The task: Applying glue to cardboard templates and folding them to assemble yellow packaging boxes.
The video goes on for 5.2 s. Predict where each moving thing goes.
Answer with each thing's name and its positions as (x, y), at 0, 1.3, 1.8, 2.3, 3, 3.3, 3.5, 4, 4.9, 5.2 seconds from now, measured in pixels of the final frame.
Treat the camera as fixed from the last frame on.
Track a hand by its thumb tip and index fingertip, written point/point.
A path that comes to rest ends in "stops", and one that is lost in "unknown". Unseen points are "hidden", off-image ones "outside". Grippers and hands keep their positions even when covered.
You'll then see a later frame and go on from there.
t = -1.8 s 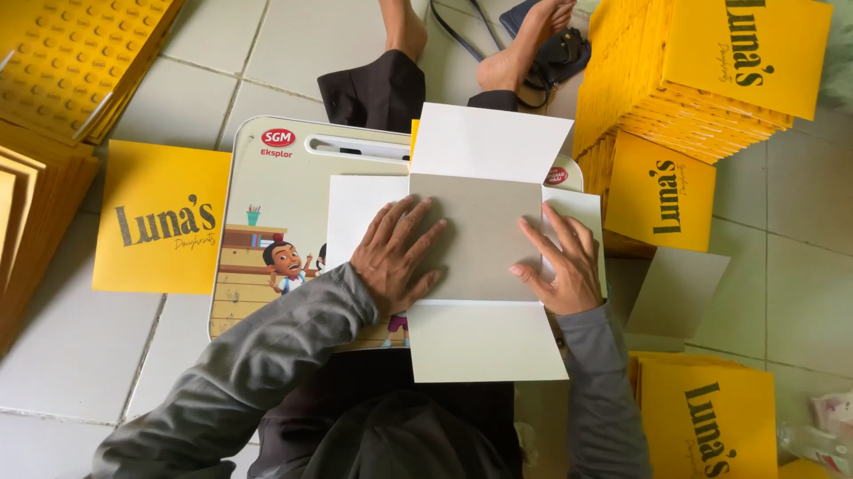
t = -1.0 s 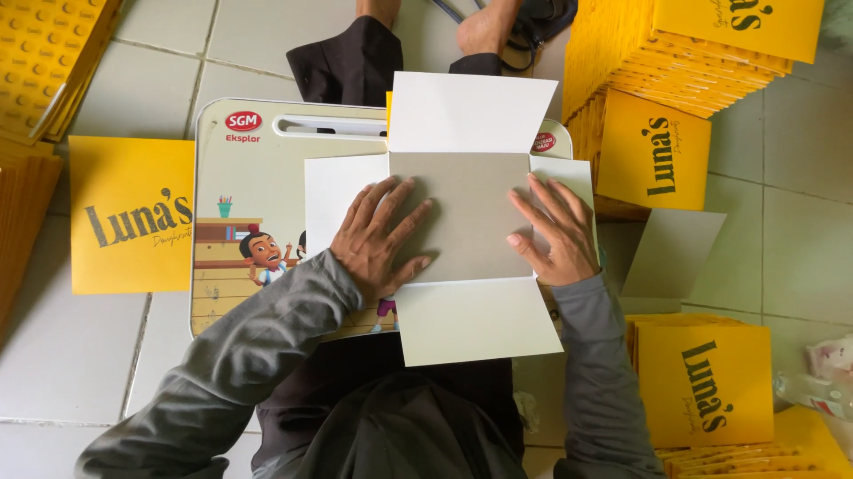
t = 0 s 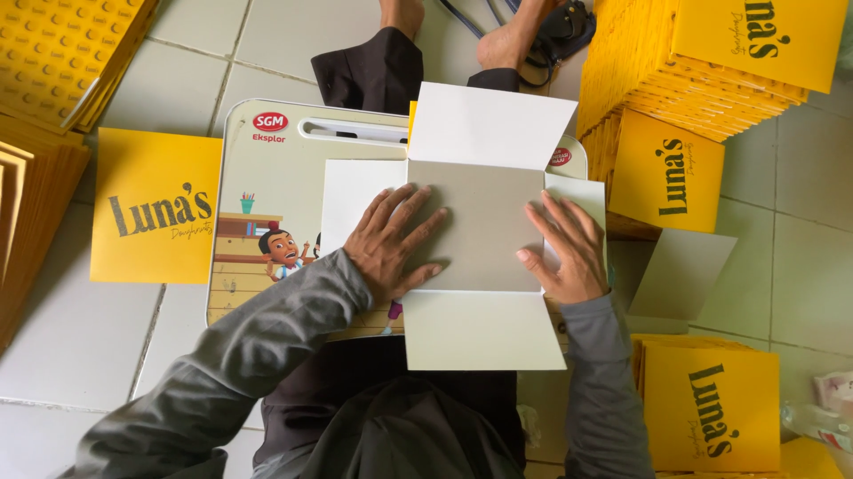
wooden glue applicator stick: hidden hidden (610, 308) (580, 293) (591, 294) (591, 314) (594, 316) (587, 331) (540, 323) (599, 324)
left hand: (437, 265)/(446, 210) (504, 264)/(532, 235) (499, 269)/(532, 237) (502, 271)/(533, 237) (498, 267)/(545, 251) (504, 265)/(546, 249) (522, 273)/(553, 250) (514, 272)/(549, 250) stops
right hand: (521, 252)/(529, 209) (600, 337)/(605, 331) (588, 321)/(600, 316) (580, 296)/(581, 290) (589, 299)/(591, 292) (592, 323)/(590, 314) (595, 325)/(597, 316) (593, 359)/(600, 346) (548, 358)/(548, 347) (608, 357)/(610, 342)

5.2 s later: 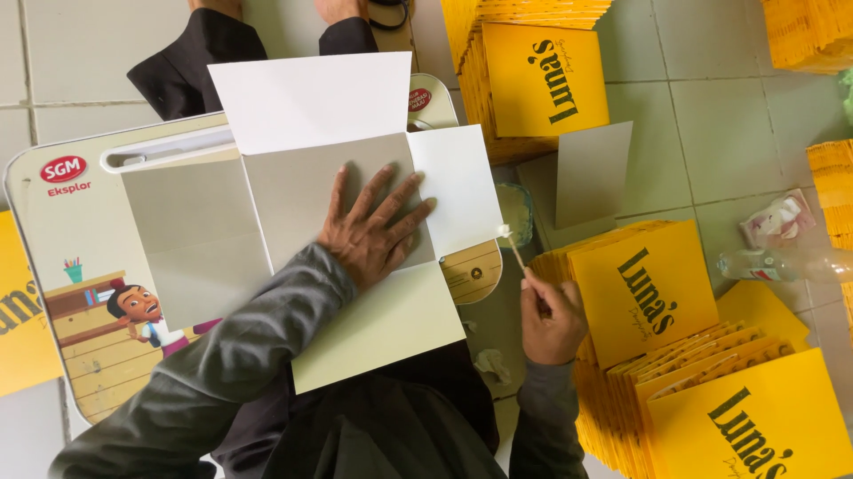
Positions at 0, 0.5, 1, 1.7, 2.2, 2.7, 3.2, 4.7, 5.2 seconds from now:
wooden glue applicator stick: (516, 255) (515, 211) (524, 249) (520, 240) (497, 152) (521, 237) (499, 158) (515, 247) (500, 163)
right hand: (534, 284)/(530, 270) (532, 235)/(533, 221) (552, 270)/(545, 258) (549, 258)/(540, 246) (520, 170)/(514, 159) (549, 250)/(542, 242) (524, 177)/(518, 166) (522, 253)/(514, 246) (514, 190)/(517, 176)

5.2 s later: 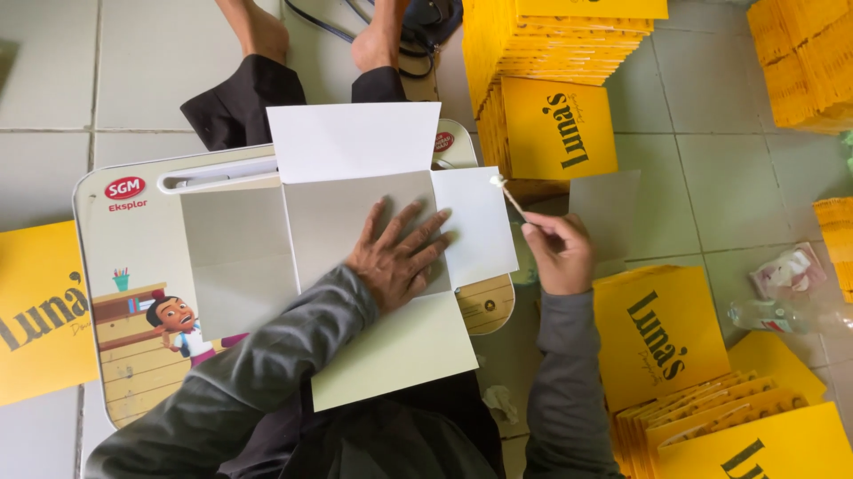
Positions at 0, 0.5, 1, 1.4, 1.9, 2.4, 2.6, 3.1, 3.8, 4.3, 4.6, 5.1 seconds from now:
wooden glue applicator stick: (513, 202) (457, 200) (464, 195) (526, 188) (553, 175) (429, 159) (440, 212) (406, 160) (304, 194) (243, 199) (298, 190) (237, 198)
left hand: (425, 268)/(453, 237) (423, 268)/(451, 236) (422, 268)/(453, 237) (424, 268)/(450, 236) (421, 255)/(423, 208) (404, 239)/(407, 208) (403, 247)/(405, 210) (425, 269)/(405, 219) (347, 300)/(346, 253) stops
right hand: (526, 228)/(529, 216) (474, 225)/(467, 212) (480, 224)/(471, 211) (537, 218)/(536, 206) (541, 205)/(534, 206) (434, 187)/(435, 193) (449, 242)/(440, 248) (411, 185)/(409, 180) (331, 197)/(313, 194) (281, 188)/(256, 194) (338, 180)/(315, 183) (275, 185)/(253, 191)

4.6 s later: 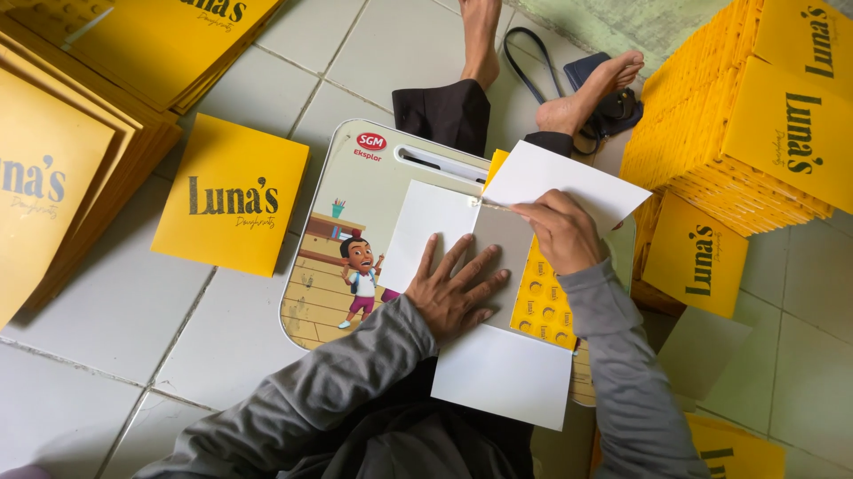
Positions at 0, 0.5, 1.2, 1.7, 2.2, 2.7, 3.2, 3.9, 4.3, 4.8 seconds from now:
wooden glue applicator stick: (494, 206) (444, 189) (441, 188) (441, 186) (436, 208) (428, 229) (421, 241) (413, 265) (446, 274) (455, 283)
left hand: (489, 311)/(509, 274) (489, 312)/(507, 274) (488, 312)/(506, 274) (488, 312)/(507, 275) (491, 311)/(505, 277) (501, 304)/(497, 293) (498, 319)/(498, 286) (502, 326)/(500, 295) (503, 328)/(506, 301) (500, 340)/(508, 308)
right hand: (532, 214)/(512, 207) (479, 193)/(460, 190) (473, 194)/(453, 188) (470, 198)/(451, 188) (467, 217)/(448, 209) (459, 221)/(441, 224) (450, 231)/(437, 234) (436, 251)/(428, 256) (468, 255)/(462, 263) (483, 260)/(468, 275)

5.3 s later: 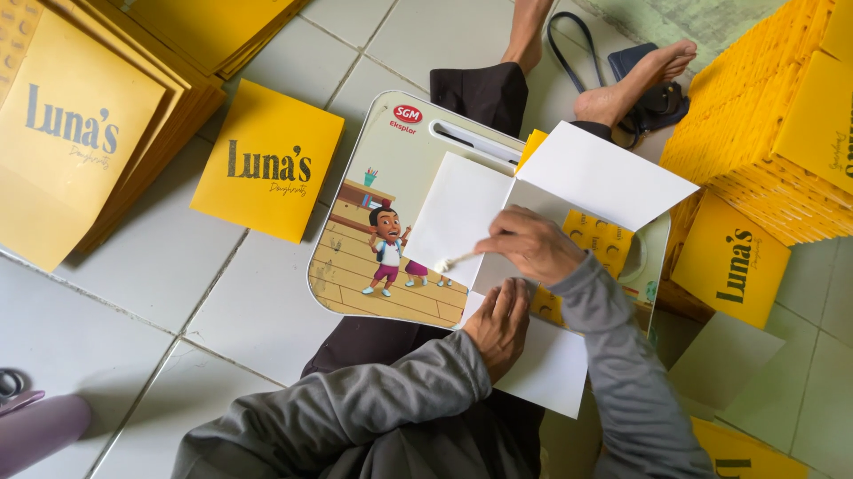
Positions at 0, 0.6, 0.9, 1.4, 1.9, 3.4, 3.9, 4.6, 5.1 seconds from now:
yellow and white cardboard box template: (544, 258) (545, 255) (542, 255) (550, 261) (556, 259) (550, 266) (550, 267) (538, 280) (541, 279)
wooden glue applicator stick: (461, 259) (477, 261) (466, 253) (602, 240) (612, 241) (617, 331) (626, 333) (611, 362) (665, 259)
left hand: (513, 325)/(525, 295) (518, 324)/(526, 297) (520, 325)/(527, 298) (518, 327)/(532, 303) (504, 246)/(520, 235) (549, 272)/(572, 233) (549, 272)/(571, 234) (556, 266)/(560, 241) (558, 265)/(577, 239)
right hand: (492, 241)/(478, 252) (508, 244)/(487, 255) (500, 236)/(480, 248) (601, 264)/(613, 243) (607, 267)/(602, 254) (623, 343)/(622, 337) (629, 347)/(630, 341) (621, 365)/(615, 358) (684, 278)/(688, 269)

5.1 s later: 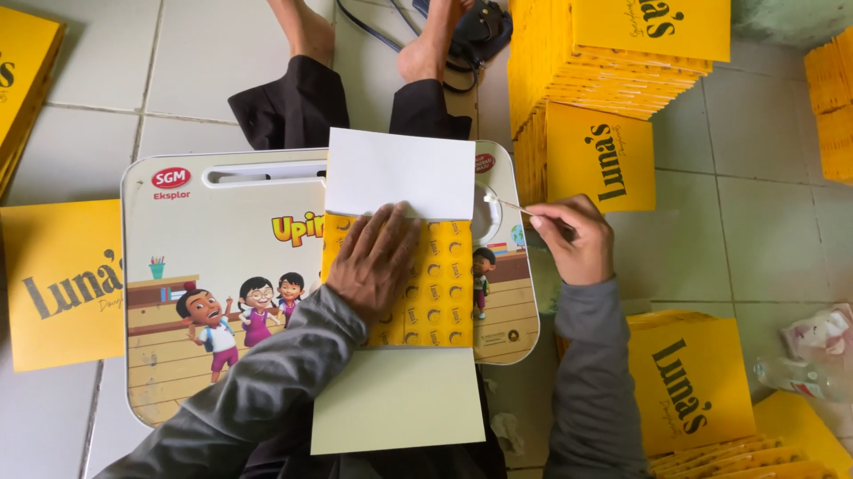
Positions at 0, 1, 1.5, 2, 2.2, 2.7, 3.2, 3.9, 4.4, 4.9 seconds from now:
wooden glue applicator stick: (510, 205) (488, 156) (488, 175) (491, 163) (478, 146) (485, 146) (407, 132) (374, 128) (447, 139) (363, 133)
right hand: (536, 216)/(534, 207) (512, 165)/(509, 157) (513, 185)/(510, 177) (514, 172)/(512, 162) (501, 152)/(498, 144) (511, 148)/(508, 142) (432, 123)/(424, 121) (397, 118)/(386, 114) (471, 130)/(462, 129) (391, 126)/(379, 126)

